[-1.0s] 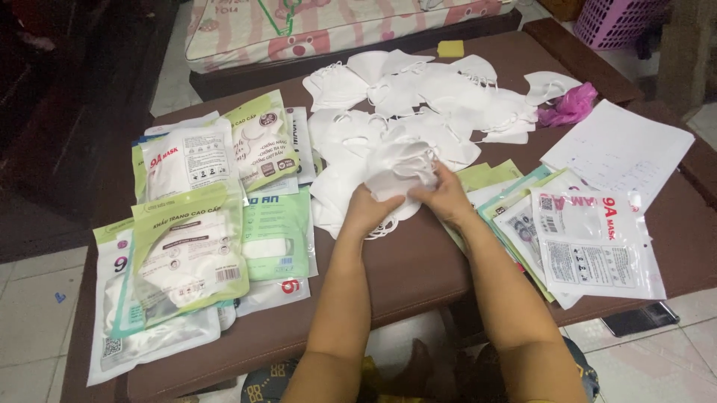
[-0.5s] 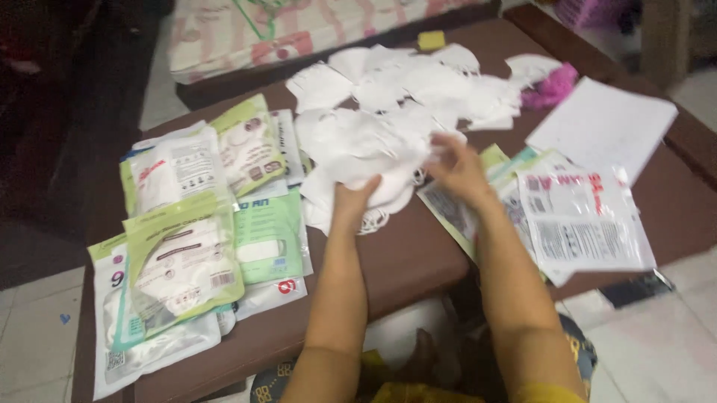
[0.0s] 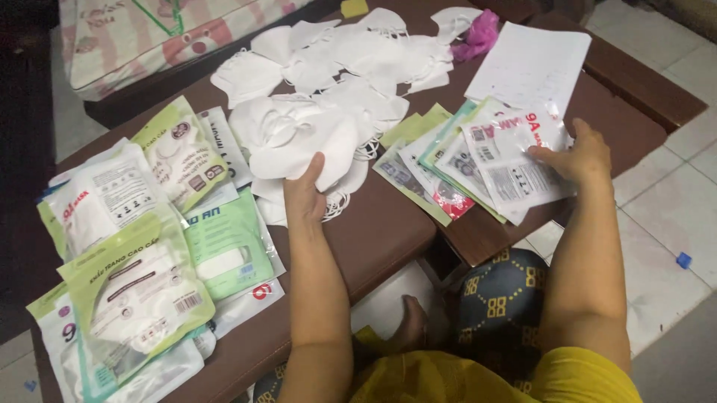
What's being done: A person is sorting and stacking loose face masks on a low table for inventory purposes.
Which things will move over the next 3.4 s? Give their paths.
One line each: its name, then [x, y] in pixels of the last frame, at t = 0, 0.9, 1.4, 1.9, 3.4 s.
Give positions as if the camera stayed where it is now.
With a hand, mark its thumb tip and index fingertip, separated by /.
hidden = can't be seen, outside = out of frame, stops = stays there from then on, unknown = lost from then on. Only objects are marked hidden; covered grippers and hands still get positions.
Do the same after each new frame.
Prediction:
stack of white face masks: [305, 148] [304, 148] [300, 154] [365, 165] [397, 164]
clear 9A mask bag with red lettering: [524, 154] [514, 89] [375, 134] [334, 194] [310, 173]
left hand: [321, 155]/[304, 139] [319, 160]/[302, 138] [323, 168]/[298, 139] [376, 173]/[350, 162] [340, 166]/[341, 162]
right hand: [530, 151]/[577, 121] [543, 93]/[547, 100] [406, 134]/[405, 132] [373, 184]/[379, 175] [414, 175]/[418, 156]

